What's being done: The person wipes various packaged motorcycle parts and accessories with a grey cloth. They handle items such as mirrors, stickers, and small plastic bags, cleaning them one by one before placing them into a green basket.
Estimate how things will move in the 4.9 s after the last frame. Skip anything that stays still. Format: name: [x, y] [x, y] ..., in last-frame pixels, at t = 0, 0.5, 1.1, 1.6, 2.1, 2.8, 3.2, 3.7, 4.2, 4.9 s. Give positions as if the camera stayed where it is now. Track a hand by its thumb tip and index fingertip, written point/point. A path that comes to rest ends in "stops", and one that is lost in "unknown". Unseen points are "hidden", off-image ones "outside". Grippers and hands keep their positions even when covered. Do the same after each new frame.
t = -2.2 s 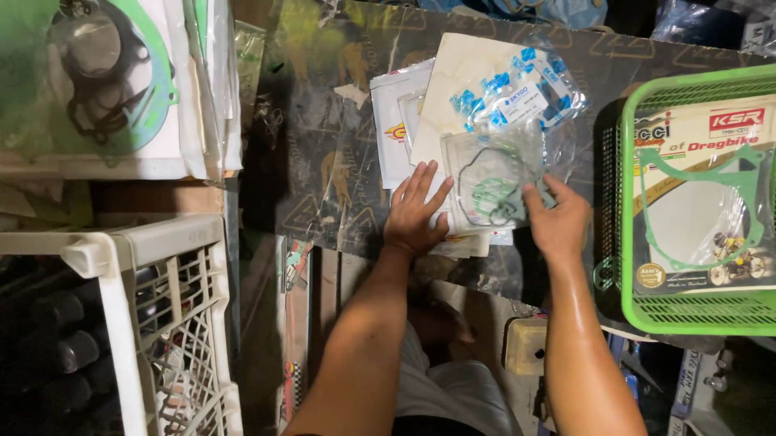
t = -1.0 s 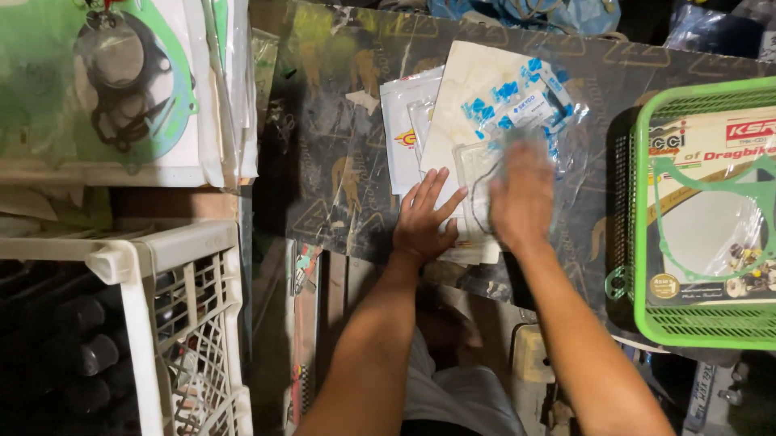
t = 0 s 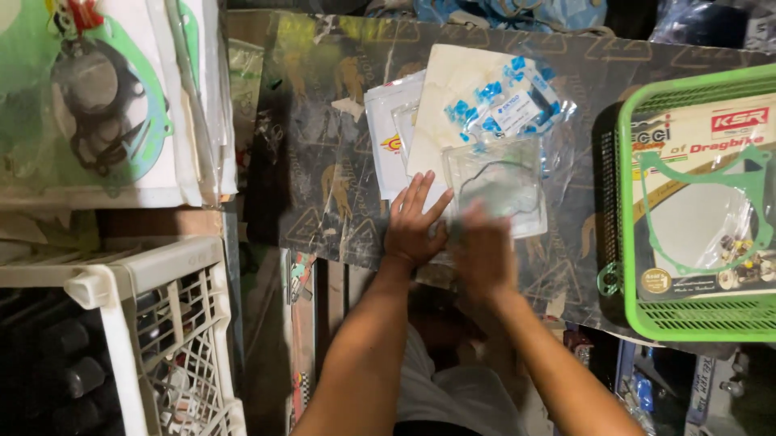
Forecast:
grey cloth: [487, 206] [568, 213] stops
clear packet with black ring gasket: [495, 189] [495, 189] [491, 191] [490, 192] [529, 186] [559, 211] [609, 221] [699, 195] stops
clear bag with blue print: [503, 109] [503, 109] [503, 109] [503, 109] [503, 109] [503, 109] [503, 109] [503, 109] [520, 109] [512, 171]
black gasket pack with cream back: [463, 105] [463, 105] [463, 105] [463, 105] [463, 105] [463, 105] [463, 105] [463, 105] [480, 116] [486, 158]
left hand: [444, 222]/[452, 190] [443, 221]/[453, 188] [444, 221]/[454, 189] [444, 223]/[454, 189] [445, 224]/[445, 181] [462, 227]/[468, 180] [611, 274]/[596, 256] [540, 257]/[538, 233] [434, 156]/[415, 133] [439, 231]/[430, 205]
right hand: [462, 235]/[469, 203] [562, 240]/[587, 211] [534, 193]/[541, 187] [545, 193]/[540, 193] [611, 202]/[603, 198] [663, 273]/[673, 256] [731, 296]/[745, 276] [686, 294]/[692, 283] [529, 135]/[556, 135] [547, 210]/[552, 195]

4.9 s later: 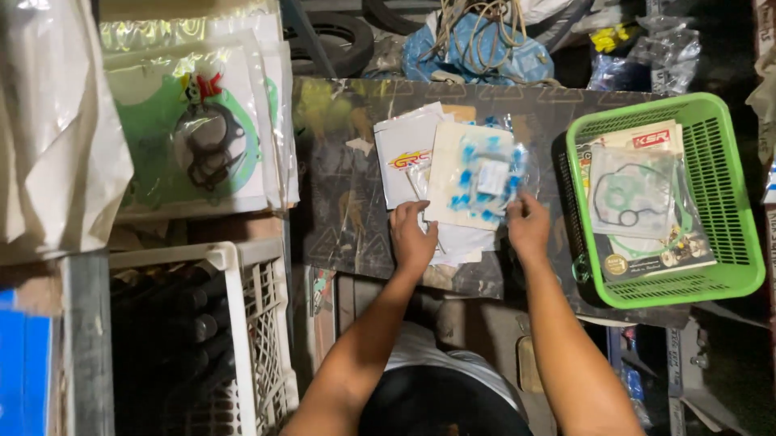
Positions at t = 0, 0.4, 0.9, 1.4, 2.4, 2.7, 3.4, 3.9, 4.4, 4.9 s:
grey cloth: [548, 230] [524, 230] [471, 194] [469, 174] [474, 159] [476, 176] [475, 183] [477, 180] [539, 191] [458, 204]
clear bag with blue print: [487, 178] [462, 190] [461, 182] [445, 163] [445, 163] [445, 163] [445, 163] [445, 163] [500, 148] [458, 170]
black gasket pack with cream back: [468, 174] [465, 152] stops
left hand: [437, 225]/[429, 204] [450, 263]/[460, 231] [454, 239]/[460, 219] [445, 227]/[447, 204] [443, 229]/[445, 200] [439, 229]/[446, 199] [441, 230]/[443, 197] [441, 231]/[433, 194] [441, 228]/[434, 196] [440, 225]/[435, 199]
right hand: [517, 203]/[519, 192] [504, 241]/[535, 213] [463, 209]/[464, 191] [442, 196]/[466, 167] [445, 175]/[473, 146] [455, 203]/[468, 171] [463, 201]/[478, 178] [471, 197]/[483, 190] [520, 196]/[537, 185] [459, 212]/[467, 209]

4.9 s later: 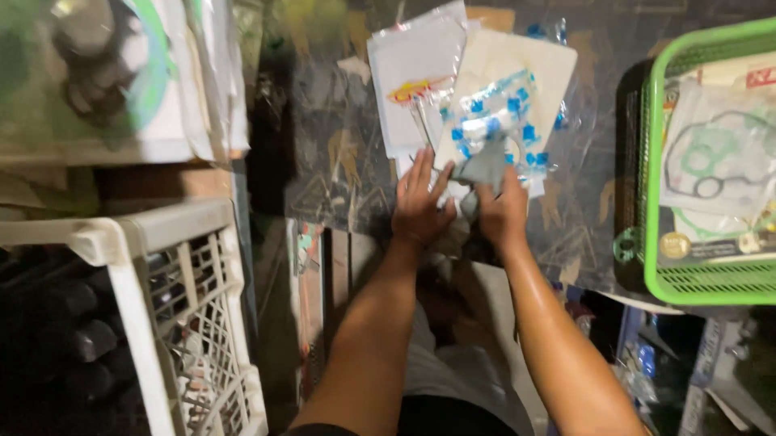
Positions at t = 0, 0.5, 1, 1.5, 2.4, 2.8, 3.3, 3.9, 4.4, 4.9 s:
grey cloth: [483, 170] [490, 144] [479, 106] [457, 93] [569, 138] stops
clear bag with blue print: [495, 127] [479, 108] [479, 108] [479, 108] [479, 108] [488, 134] [507, 138] [514, 182] [700, 190] [724, 152]
left hand: [454, 196]/[453, 161] [449, 190]/[454, 154] [450, 189]/[453, 155] [453, 193]/[450, 166] [446, 189]/[450, 151] [448, 190]/[451, 150] [451, 194]/[452, 150] [448, 195]/[447, 161] [687, 241]/[672, 204] [461, 206]/[459, 170]
right hand: [482, 181]/[493, 177] [479, 160]/[514, 138] [456, 163]/[467, 120] [430, 150]/[447, 101] [532, 163]/[555, 135] [490, 161]/[516, 158] [523, 160]/[529, 154] [541, 220]/[546, 203] [737, 260]/[766, 250] [563, 233]/[588, 207]

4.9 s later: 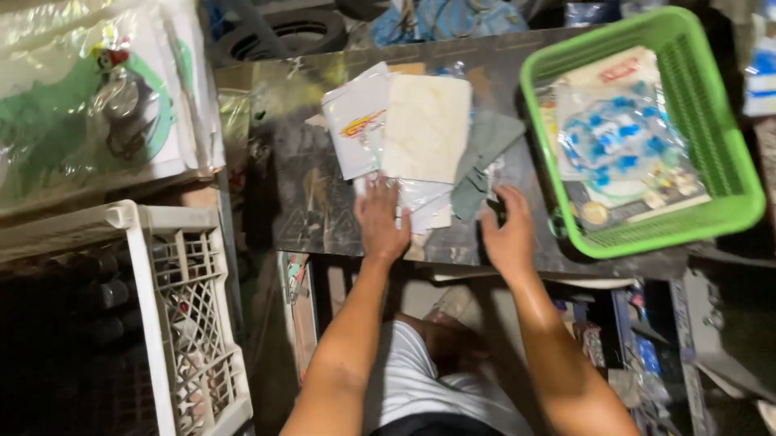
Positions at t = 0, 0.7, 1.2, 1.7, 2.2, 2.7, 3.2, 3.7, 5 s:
grey cloth: [485, 157] [459, 164] [423, 91] [368, 144] [388, 152] [432, 157] [438, 142] [439, 141] [447, 160]
black gasket pack with cream back: [426, 128] [426, 128] [426, 128] [426, 128] [426, 128] [426, 128] [426, 128] [413, 118] [419, 137]
left hand: [407, 211]/[398, 182] [413, 205]/[404, 169] [412, 203]/[406, 170] [411, 208]/[401, 193] [409, 217]/[398, 195] [413, 198]/[403, 184] [415, 201]/[404, 165] [415, 204]/[403, 165] [412, 205]/[395, 170]
right hand: [483, 211]/[493, 186] [444, 172]/[440, 171] [400, 115]/[397, 88] [373, 167]/[354, 149] [377, 178]/[373, 148] [424, 185]/[415, 153] [445, 151]/[438, 134] [445, 148]/[440, 132] [456, 167]/[452, 149]

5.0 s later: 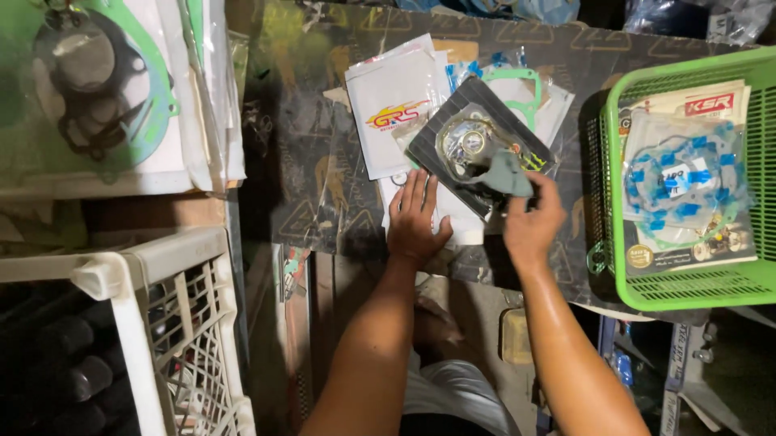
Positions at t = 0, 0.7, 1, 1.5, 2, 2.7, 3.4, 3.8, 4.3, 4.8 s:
grey cloth: [503, 177] [493, 169] [489, 189] [500, 145] [475, 163] [517, 142] [491, 104] [467, 122] [545, 207] [542, 243]
black gasket pack with cream back: [480, 148] [476, 138] [473, 147] [473, 151] [473, 152] [469, 156] [469, 156] [492, 166] [481, 164] [479, 178]
left hand: [449, 219]/[437, 177] [449, 215]/[440, 175] [447, 211]/[448, 181] [444, 212]/[449, 176] [442, 211]/[445, 176] [442, 210]/[447, 176] [442, 206]/[446, 175] [440, 207]/[445, 183] [435, 206]/[447, 178] [453, 197]/[446, 194]
right hand: [520, 195]/[522, 174] [479, 192]/[493, 151] [469, 214]/[475, 182] [490, 173]/[493, 141] [456, 200]/[450, 171] [503, 167]/[517, 138] [465, 135]/[483, 98] [435, 169]/[443, 127] [507, 231]/[529, 200] [514, 221]/[527, 218]

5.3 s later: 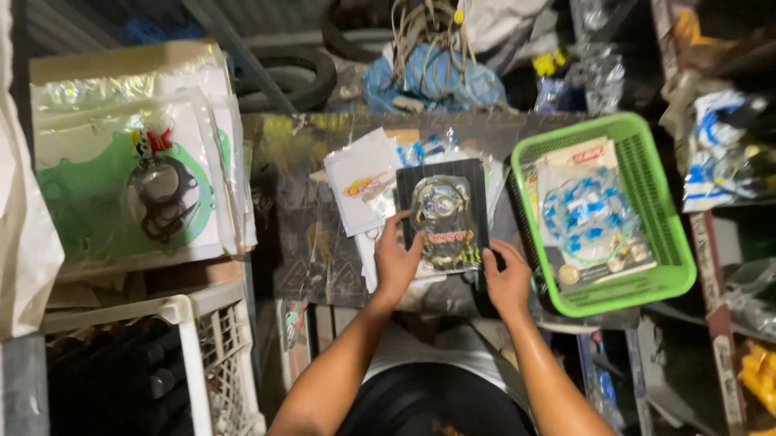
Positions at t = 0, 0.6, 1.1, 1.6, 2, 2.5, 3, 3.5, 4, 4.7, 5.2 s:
grey cloth: [471, 263] [471, 263] [468, 280] [469, 263] [451, 251] [466, 222] [431, 201] [435, 186] [438, 230] [441, 221] [440, 217]
black gasket pack with cream back: [444, 218] [569, 194] [581, 193] stops
white GRS packet with green gasket: [487, 182] [487, 182] [487, 182] [465, 199] [433, 223] [427, 211] [431, 205] [431, 205] [431, 214] stops
left hand: [424, 237]/[411, 213] [571, 245]/[563, 215] [448, 247]/[441, 236] [424, 220]/[426, 224] [399, 253]/[393, 247] [414, 253]/[424, 229] [424, 257]/[422, 240] [420, 256]/[422, 235] stops
right hand: [486, 252]/[486, 246] [647, 245]/[650, 238] [469, 296]/[467, 259] [472, 256]/[477, 242] [455, 246]/[461, 230] [458, 229]/[466, 204] [420, 234]/[418, 196] [416, 221]/[418, 189] [415, 256]/[420, 221] [450, 228]/[463, 206] [469, 229]/[484, 210]

